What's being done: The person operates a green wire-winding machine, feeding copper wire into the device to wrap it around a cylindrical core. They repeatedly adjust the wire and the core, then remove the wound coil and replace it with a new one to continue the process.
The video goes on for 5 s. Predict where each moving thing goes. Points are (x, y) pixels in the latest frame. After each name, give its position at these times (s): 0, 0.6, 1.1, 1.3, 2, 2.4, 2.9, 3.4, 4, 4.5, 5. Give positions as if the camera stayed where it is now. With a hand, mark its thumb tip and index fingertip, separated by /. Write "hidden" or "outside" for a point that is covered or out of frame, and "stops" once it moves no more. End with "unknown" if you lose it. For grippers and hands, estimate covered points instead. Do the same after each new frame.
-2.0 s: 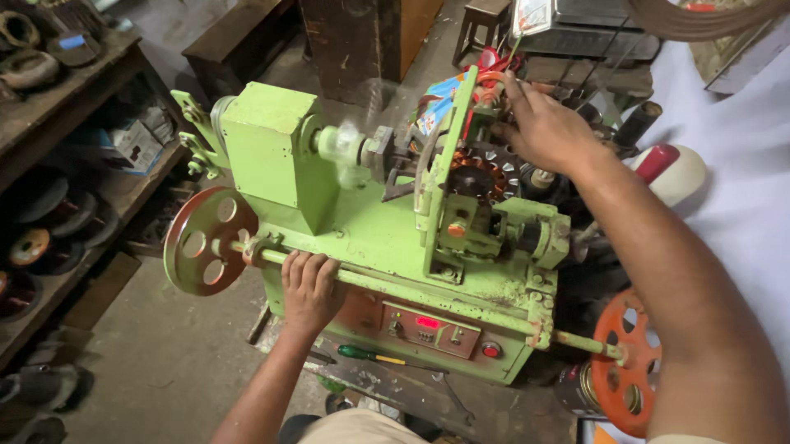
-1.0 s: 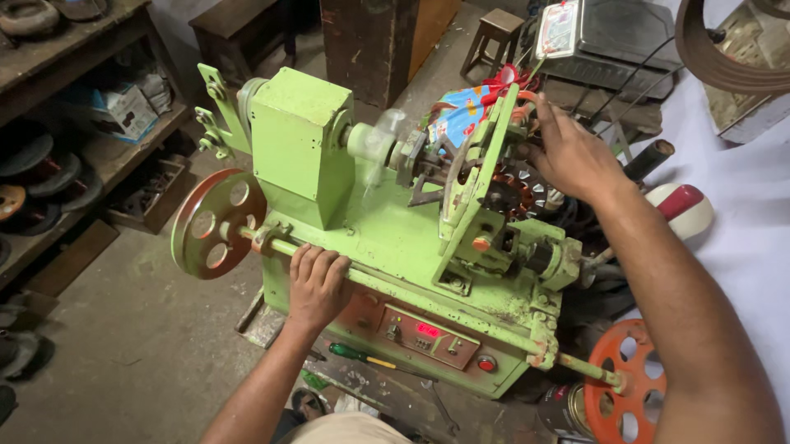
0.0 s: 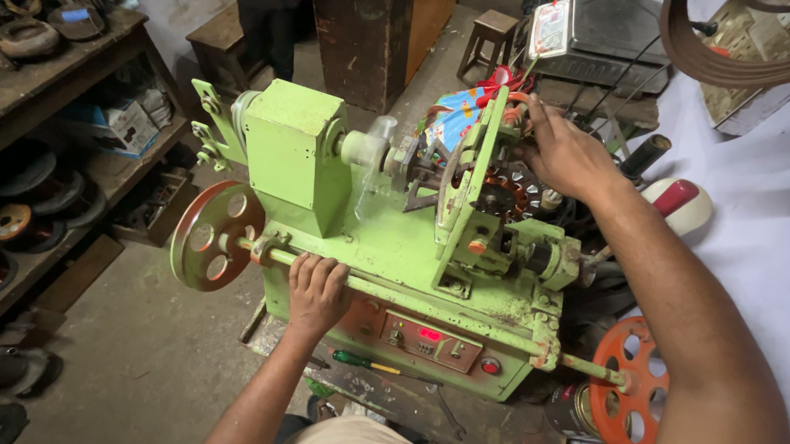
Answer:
metal lever with red handle: (668, 202) (668, 202) (668, 202) (668, 202) (668, 202) (668, 202) (668, 202) (668, 202) (668, 202) (668, 202) (628, 214)
round stator core with copper windings: (507, 194) (507, 194) (507, 194) (507, 194) (507, 194) (507, 194) (507, 194) (507, 194) (503, 186) (500, 179) (502, 179)
rotating winding arm with perforated metal strip: (368, 152) (368, 152) (368, 152) (368, 152) (368, 152) (368, 152) (368, 152) (381, 167) (395, 112) stops
left hand: (343, 277)/(345, 264) (341, 277)/(344, 265) (341, 276)/(343, 265) (340, 277)/(343, 266) (366, 302)/(336, 282) (365, 300)/(333, 285) (328, 266)/(330, 242) (415, 119)/(437, 96) (452, 131)/(440, 122) (542, 129)/(542, 125) (507, 165)/(516, 161)
right hand: (523, 153)/(540, 92) (528, 153)/(538, 92) (530, 155)/(538, 90) (527, 153)/(538, 92) (532, 153)/(536, 94) (542, 126)/(552, 85) (555, 139)/(557, 112) (550, 163)/(525, 157) (521, 155)/(487, 163) (517, 166)/(509, 164) (594, 179)/(585, 171)

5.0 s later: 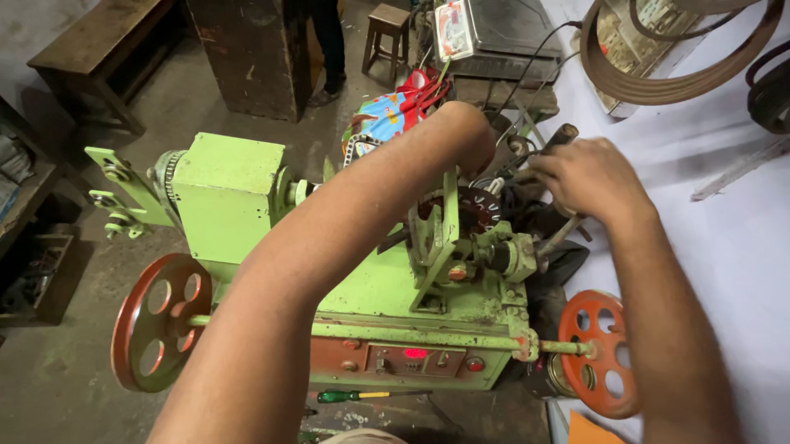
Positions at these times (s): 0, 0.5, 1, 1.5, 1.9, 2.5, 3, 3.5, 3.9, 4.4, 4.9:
metal lever with red handle: (580, 215) (571, 330) (586, 355) (586, 355) (586, 355) (586, 355) (584, 350) (583, 345) (613, 338) (624, 285) (602, 218)
round stator core with copper windings: (470, 211) (470, 211) (483, 212) (483, 217) (482, 216) (485, 216) (485, 216) (485, 224) (485, 224) (483, 226) (474, 226)
left hand: (459, 180)/(464, 172) (454, 183)/(462, 172) (454, 189)/(477, 177) (466, 190)/(474, 185) (463, 192)/(471, 188) (465, 195)/(470, 183) (463, 193)/(477, 183) (522, 215)/(528, 204) (509, 207)/(511, 198) (507, 209)/(510, 199) (501, 211)/(492, 197)
right hand: (543, 184)/(532, 177) (551, 320)/(566, 302) (532, 217)/(512, 190) (503, 219)/(497, 182) (490, 213)/(500, 198) (491, 222)/(492, 213) (517, 310)/(522, 289) (558, 351)/(561, 343) (579, 342)/(571, 332) (582, 255)/(579, 254) (555, 156)/(560, 166)

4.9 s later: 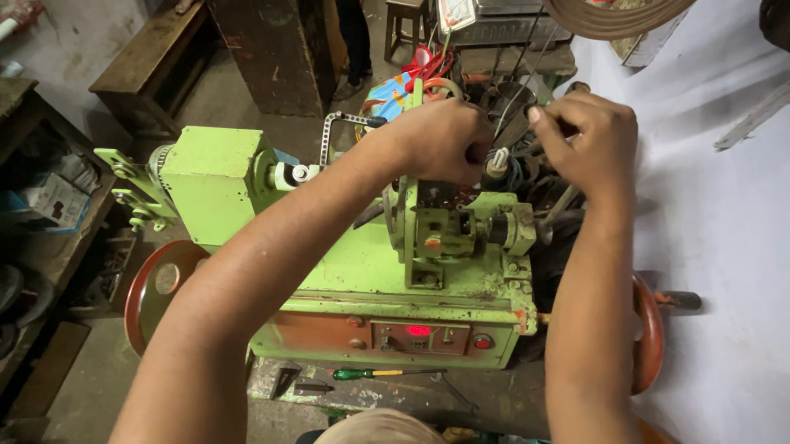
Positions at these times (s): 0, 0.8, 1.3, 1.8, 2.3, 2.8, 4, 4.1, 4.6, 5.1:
metal lever with red handle: (584, 173) (568, 176) (602, 150) stops
left hand: (476, 173)/(468, 160) (470, 110)/(459, 100) (364, 320)/(347, 288) (341, 328)/(352, 285) (346, 324)/(351, 284) (367, 327)/(346, 293) (360, 303)/(335, 308) stops
right hand: (534, 110)/(543, 121) (509, 149)/(522, 117) (467, 201)/(438, 155) (493, 205)/(468, 138) (473, 109)/(452, 71) (476, 114)/(449, 70) (477, 122)/(451, 81) stops

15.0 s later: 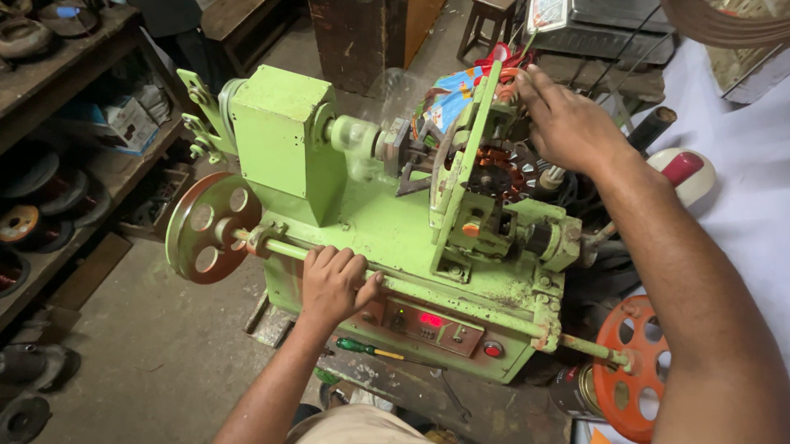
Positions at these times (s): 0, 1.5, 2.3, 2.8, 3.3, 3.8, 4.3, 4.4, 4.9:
metal lever with red handle: (679, 169) (679, 169) (679, 169) (679, 169) (679, 169) (679, 169) (679, 169) (624, 211) (604, 315)
rotating winding arm with perforated metal strip: (359, 138) (359, 138) (359, 138) (373, 167) (354, 179) (351, 169) stops
left hand: (379, 273)/(356, 273) (383, 267)/(353, 279) (382, 185)/(364, 159) (391, 226)/(400, 189) (430, 262)/(429, 208) (445, 213)/(466, 163) (490, 209)/(485, 175) (482, 211)/(479, 168) (479, 213)/(468, 186)
right hand: (539, 128)/(524, 78) (527, 137)/(527, 85) (545, 139)/(536, 97) (470, 228)/(458, 203) (464, 230)/(455, 207) (476, 206)/(467, 172) (520, 183)/(502, 166) (578, 131)/(574, 116) (577, 292)/(593, 304)

